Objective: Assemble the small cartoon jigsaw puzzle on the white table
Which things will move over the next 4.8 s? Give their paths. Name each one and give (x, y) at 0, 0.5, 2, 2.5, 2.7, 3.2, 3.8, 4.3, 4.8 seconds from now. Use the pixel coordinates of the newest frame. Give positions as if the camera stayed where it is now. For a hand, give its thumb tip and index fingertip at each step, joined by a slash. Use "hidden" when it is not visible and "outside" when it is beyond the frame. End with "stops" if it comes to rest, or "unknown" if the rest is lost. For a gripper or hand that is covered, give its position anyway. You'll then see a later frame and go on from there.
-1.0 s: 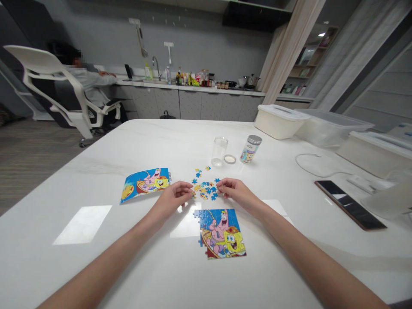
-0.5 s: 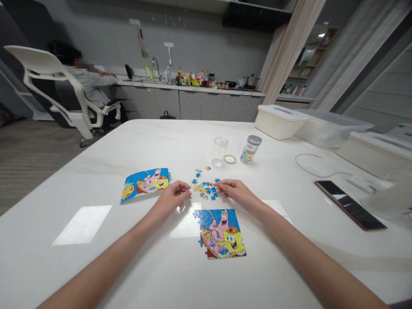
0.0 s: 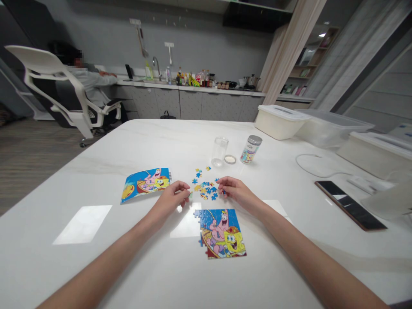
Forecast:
left hand: (191, 191)/(189, 190) (190, 193)/(187, 192) (193, 195)/(190, 190) (197, 196)/(192, 192) (196, 194)/(192, 192) (194, 197)/(195, 201) (190, 194)/(192, 197) (186, 195)/(189, 196) (192, 191)/(195, 191)
right hand: (220, 190)/(217, 184) (217, 192)/(218, 186) (224, 198)/(217, 191) (219, 197)/(216, 191) (216, 197)/(216, 191) (217, 197)/(216, 192) (218, 196)/(216, 192) (230, 189)/(223, 186) (232, 187)/(223, 185)

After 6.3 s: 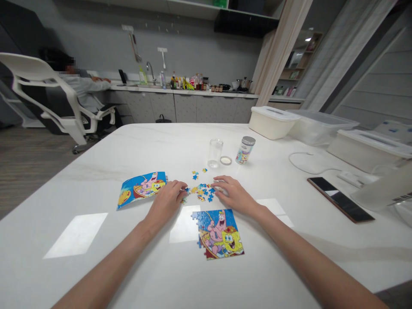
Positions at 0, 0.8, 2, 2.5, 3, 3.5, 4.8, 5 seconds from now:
blue puzzle piece: hidden hidden hidden hidden (209, 193) (204, 195) (189, 216) (190, 216)
left hand: (185, 191)/(187, 190) (184, 192)/(186, 190) (183, 191)/(186, 190) (183, 192)/(185, 191) (183, 192)/(186, 192) (199, 196)/(202, 197) (187, 213)/(189, 215) (188, 211)/(190, 214)
right hand: (217, 192)/(211, 188) (216, 192)/(213, 192) (213, 199)/(205, 194) (214, 196)/(207, 197) (213, 197)/(206, 194) (211, 197)/(205, 196) (207, 222)/(197, 222) (208, 222)/(197, 222)

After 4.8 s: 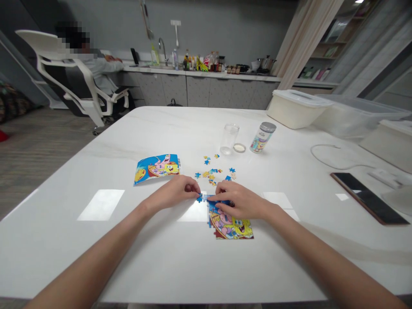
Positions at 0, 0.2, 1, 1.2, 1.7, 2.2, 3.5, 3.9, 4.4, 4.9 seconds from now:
blue corner puzzle piece: (228, 179) (228, 179) (228, 179) (228, 179) (228, 179) (228, 177) (215, 192) (196, 179) (192, 196) (195, 199)
left hand: (198, 195)/(200, 197) (199, 193)/(200, 196) (201, 201)/(200, 198) (200, 201)/(200, 198) (201, 203)/(200, 196) (203, 198)/(199, 194) (216, 196)/(215, 195) (195, 182)/(197, 180) (191, 196)/(191, 196) (195, 198)/(194, 200)
right hand: (217, 205)/(207, 204) (218, 206)/(207, 204) (218, 206)/(207, 204) (218, 205)/(207, 204) (219, 202)/(208, 199) (231, 181)/(226, 178) (216, 194)/(216, 193) (218, 200)/(211, 202) (217, 206)/(208, 205) (217, 206)/(208, 206)

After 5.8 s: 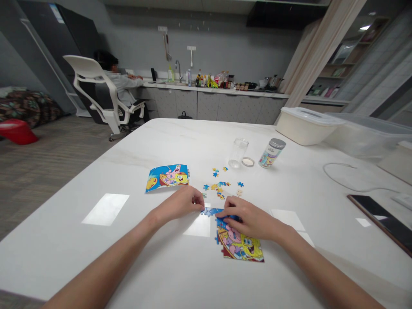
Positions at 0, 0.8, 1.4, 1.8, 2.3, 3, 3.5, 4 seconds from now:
blue edge puzzle piece: (220, 190) (220, 190) (220, 190) (220, 190) (217, 188) (215, 187) (206, 188) (203, 212)
left hand: (201, 208)/(203, 213) (193, 183)/(195, 186) (203, 192)/(207, 194) (207, 191)/(210, 188) (221, 194)/(221, 193) (212, 189)/(217, 187) (203, 190)/(204, 194) (202, 213)/(204, 209)
right hand: (226, 220)/(217, 219) (250, 184)/(244, 179) (248, 186)/(243, 182) (246, 186)/(242, 181) (243, 187)/(239, 182) (240, 189)/(237, 182) (239, 192)/(236, 185) (231, 206)/(223, 202)

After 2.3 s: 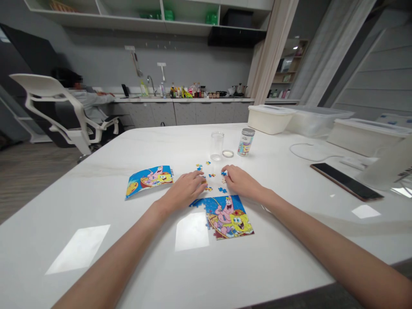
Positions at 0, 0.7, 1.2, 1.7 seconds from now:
blue edge puzzle piece: (202, 181) (199, 180) (189, 180) (190, 203)
left hand: (206, 184)/(207, 185) (198, 182)/(202, 180) (186, 182)/(189, 187) (189, 204)/(191, 201)
right hand: (226, 175)/(222, 173) (223, 178)/(220, 172) (223, 180)/(219, 174) (216, 193)/(209, 191)

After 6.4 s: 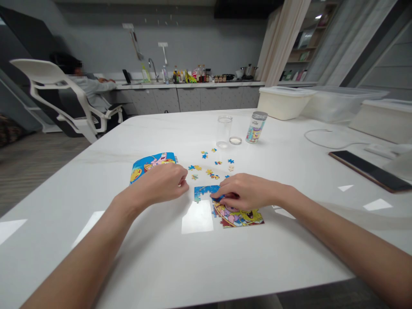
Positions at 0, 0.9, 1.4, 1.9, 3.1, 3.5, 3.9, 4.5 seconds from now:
red and cream puzzle piece: (231, 168) (238, 163) (238, 162) (236, 165) (226, 217) (227, 222) stops
left hand: (183, 182)/(178, 189) (185, 184)/(177, 192) (185, 184)/(178, 191) (185, 184)/(178, 192) (214, 229)/(212, 224) (215, 226)/(216, 234) (215, 227)/(216, 237) (206, 204)/(203, 202)
right hand: (224, 201)/(214, 204) (236, 159)/(232, 160) (237, 160)/(232, 159) (234, 167)/(234, 165) (231, 218)/(227, 220) (236, 223)/(237, 232) (238, 227)/(250, 235) (227, 196)/(225, 200)

